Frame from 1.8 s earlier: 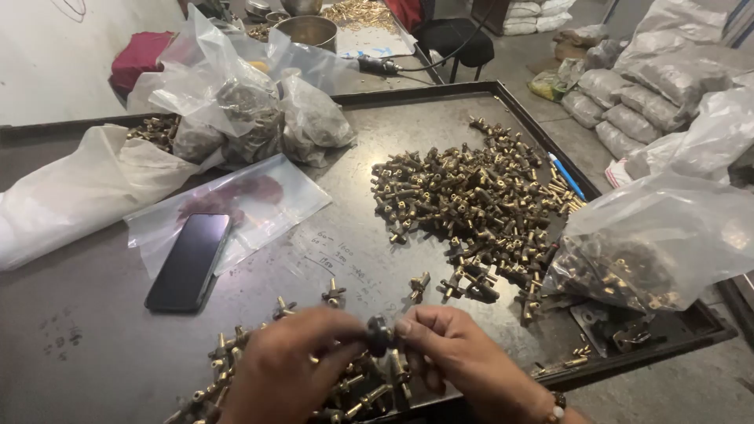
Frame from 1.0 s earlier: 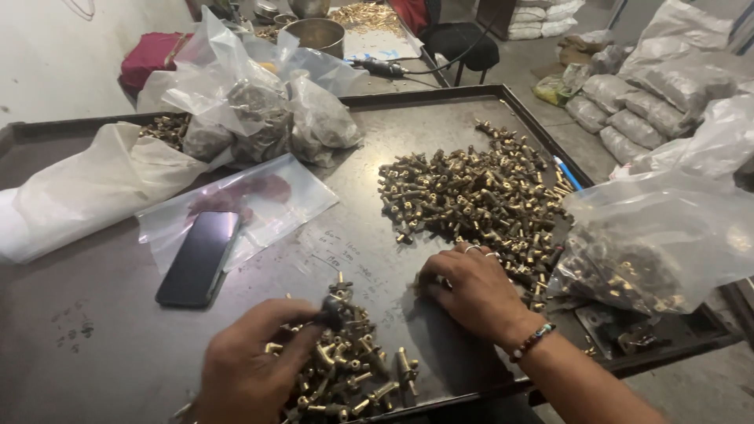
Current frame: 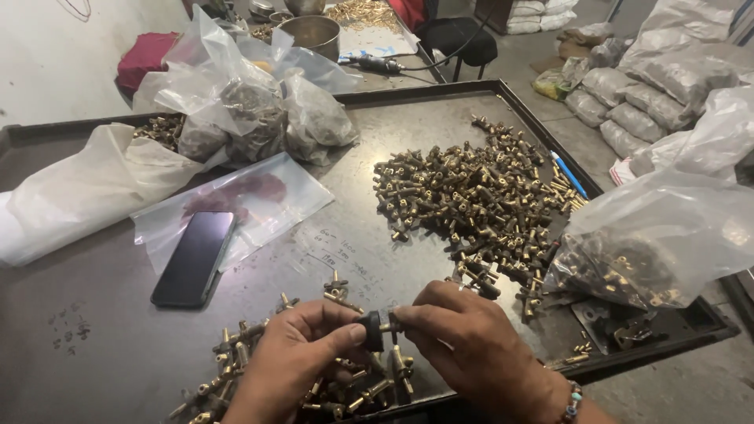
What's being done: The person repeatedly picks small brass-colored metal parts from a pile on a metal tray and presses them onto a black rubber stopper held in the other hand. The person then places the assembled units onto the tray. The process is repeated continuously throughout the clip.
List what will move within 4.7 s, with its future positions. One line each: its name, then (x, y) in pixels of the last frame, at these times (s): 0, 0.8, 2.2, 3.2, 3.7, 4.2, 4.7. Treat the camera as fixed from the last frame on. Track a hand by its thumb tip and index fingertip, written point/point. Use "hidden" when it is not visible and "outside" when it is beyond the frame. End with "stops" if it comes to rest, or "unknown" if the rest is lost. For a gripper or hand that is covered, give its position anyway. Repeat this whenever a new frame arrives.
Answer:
black round rubber stopper: (371, 331) (387, 362) (310, 325) (349, 296) (333, 301) (341, 318) (303, 308)
small brass valve part: (394, 326) (407, 364) hidden hidden hidden hidden hidden
small brass valve part: (455, 284) (455, 284) (458, 284) (373, 291) (363, 291) (362, 305) hidden
left hand: (357, 332)/(364, 328) (370, 369)/(372, 347) (298, 347)/(297, 322) (338, 315)/(334, 293) (320, 320)/(318, 298) (325, 333)/(321, 310) (289, 325)/(286, 306)
right hand: (411, 334)/(400, 315) (420, 373)/(413, 349) (458, 279)/(438, 263) (388, 281)/(382, 293) (376, 286)/(368, 295) (364, 299)/(363, 323) (433, 282)/(444, 260)

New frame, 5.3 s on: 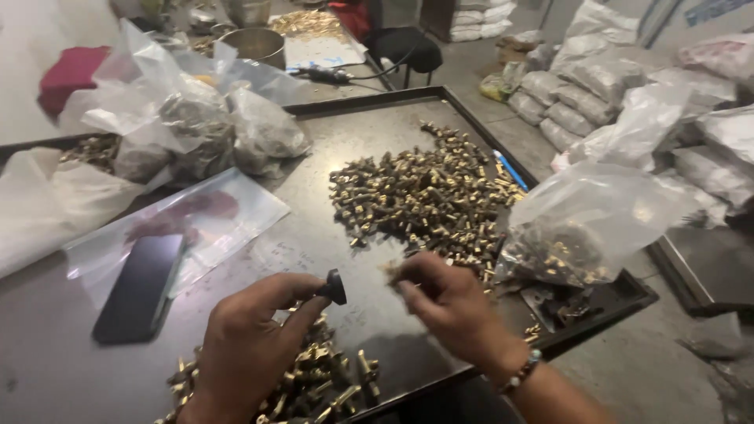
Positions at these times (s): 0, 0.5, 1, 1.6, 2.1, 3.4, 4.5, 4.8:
black round rubber stopper: (335, 286) (340, 310) (332, 329) (265, 316) (333, 304) (312, 322) (318, 303) (343, 310)
small brass valve part: (394, 274) (359, 306) (351, 327) hidden hidden hidden hidden hidden
small brass valve part: hidden hidden hidden hidden (380, 256) (350, 311) hidden hidden
left hand: (322, 300)/(321, 283) (326, 321)/(325, 300) (314, 345)/(316, 321) (251, 327)/(249, 311) (319, 318)/(319, 298) (290, 340)/(291, 319) (303, 316)/(305, 299) (326, 323)/(329, 304)
right hand: (401, 289)/(398, 283) (367, 315)/(358, 304) (361, 322)/(354, 331) (388, 244)/(418, 240) (398, 265)/(398, 266) (369, 305)/(364, 323) (369, 303)/(360, 297) (373, 303)/(362, 315)

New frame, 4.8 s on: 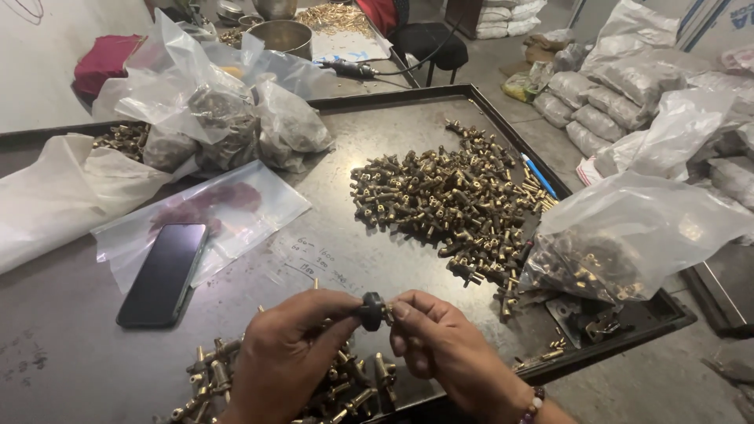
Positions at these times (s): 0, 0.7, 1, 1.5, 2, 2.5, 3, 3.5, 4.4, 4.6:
black round rubber stopper: (371, 311) (357, 332) (288, 303) (319, 317) (380, 322) (384, 338) (385, 338) (382, 340) (285, 319) (275, 332)
small brass valve part: (390, 312) (374, 332) (347, 318) hidden hidden hidden hidden hidden hidden hidden
small brass valve part: (468, 276) (468, 276) (468, 276) (454, 272) (410, 316) (407, 330) (406, 332) (398, 340) (366, 320) hidden
left hand: (353, 322)/(357, 304) (339, 345)/(339, 322) (284, 324)/(279, 305) (305, 333)/(302, 313) (369, 335)/(367, 320) (369, 351)/(369, 333) (370, 354)/(370, 332) (364, 353)/(368, 338) (284, 341)/(280, 321) (265, 350)/(256, 333)
right hand: (400, 304)/(388, 316) (378, 318)/(378, 347) (363, 330)/(362, 312) (449, 283)/(467, 269) (423, 313)/(415, 309) (416, 335)/(407, 326) (416, 339)/(408, 326) (407, 349)/(403, 330) (379, 326)/(372, 318) (344, 349)/(339, 309)

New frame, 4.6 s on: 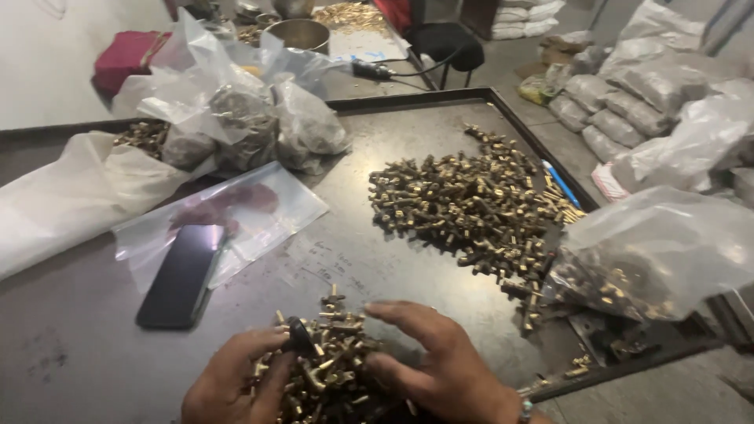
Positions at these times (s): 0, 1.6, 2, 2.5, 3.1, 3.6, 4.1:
black round rubber stopper: (300, 337) (220, 331) (261, 324) (371, 312) (420, 358) (423, 346) (410, 372)
handful of brass valve parts: hidden (373, 237) (437, 309) hidden hidden hidden hidden
small brass valve part: hidden hidden hidden (460, 304) (456, 324) (442, 336) (431, 369)
left hand: (289, 355)/(281, 337) (215, 377)/(209, 369) (252, 338)/(244, 323) (366, 321)/(360, 304) (404, 373)/(405, 351) (412, 360)/(410, 341) (394, 365)/(399, 357)
right hand: (372, 359)/(366, 316) (354, 242)/(363, 235) (441, 328)/(436, 311) (460, 318)/(454, 306) (467, 319)/(453, 304) (462, 331)/(446, 339) (445, 383)/(434, 361)

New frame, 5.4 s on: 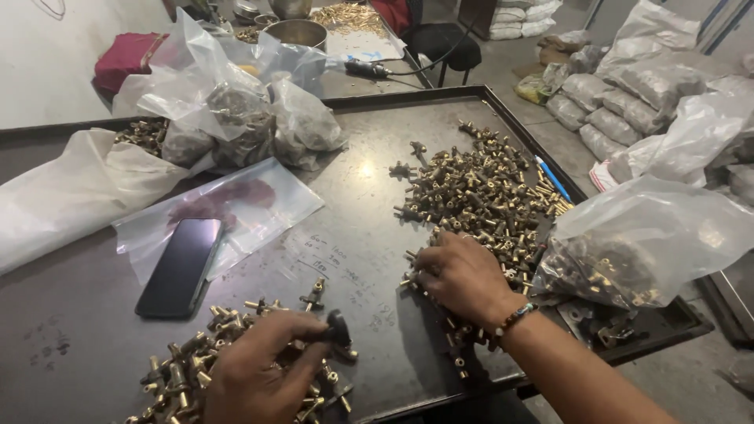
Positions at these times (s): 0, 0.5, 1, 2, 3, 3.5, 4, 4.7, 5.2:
black round rubber stopper: (338, 330) (378, 314) (398, 317) (359, 305) (393, 254) (377, 238) (346, 215) (380, 261) (375, 247)
small brass valve part: (415, 276) (413, 306) (416, 315) (399, 300) (397, 256) (390, 237) (390, 249) hidden hidden
small brass valve part: hidden hidden hidden hidden hidden hidden hidden (424, 266) (402, 237)
left hand: (324, 349)/(320, 330) (367, 330)/(366, 315) (385, 334)/(385, 317) (341, 310)/(337, 302) (384, 266)/(384, 246) (369, 247)/(368, 237) (334, 225)/(334, 211) (368, 270)/(368, 255) (363, 258)/(361, 243)
right hand: (418, 278)/(422, 273) (432, 304)/(420, 297) (432, 308)/(421, 320) (409, 306)/(397, 296) (402, 246)/(398, 262) (397, 232)/(393, 245) (391, 243)/(390, 259) (417, 275)/(435, 268) (405, 247)/(405, 220)

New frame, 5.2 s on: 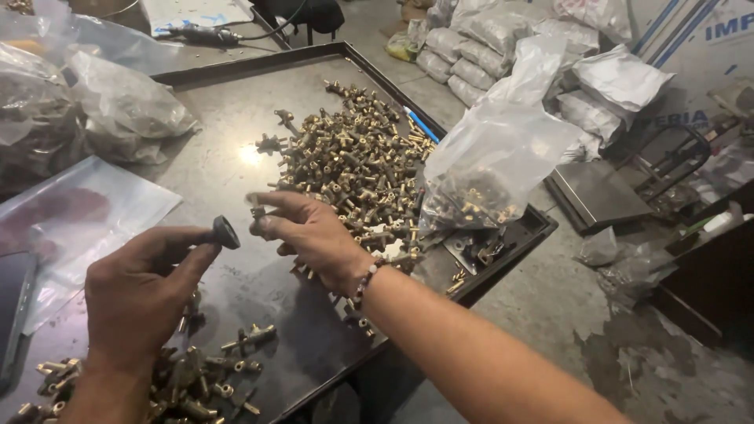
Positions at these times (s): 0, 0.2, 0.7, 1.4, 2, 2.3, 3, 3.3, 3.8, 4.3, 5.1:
black round rubber stopper: (225, 232) (225, 230) (221, 236) (235, 243) (231, 245) (177, 217) (221, 234) (225, 239) (226, 239) (233, 252) (200, 231)
small brass valve part: (258, 213) (254, 218) (260, 234) (253, 239) (254, 243) (256, 301) hidden hidden hidden hidden hidden
small brass valve part: hidden hidden hidden hidden hidden hidden (255, 224) (257, 239) (258, 237) (246, 246) (294, 223)
left hand: (212, 248)/(206, 232) (210, 247)/(204, 230) (209, 247)/(205, 233) (223, 256)/(221, 238) (218, 258)/(213, 239) (172, 233)/(159, 218) (211, 249)/(206, 235) (216, 251)/(213, 235) (214, 251)/(210, 235) (213, 257)/(221, 251) (190, 245)/(185, 230)
right hand: (263, 224)/(258, 195) (255, 220)/(254, 200) (270, 232)/(264, 229) (255, 229)/(253, 245) (258, 228)/(267, 259) (273, 235)/(264, 237) (273, 214)/(267, 222) (278, 228)/(268, 231) (274, 226)/(268, 236) (254, 249)/(249, 245) (288, 228)/(285, 216)

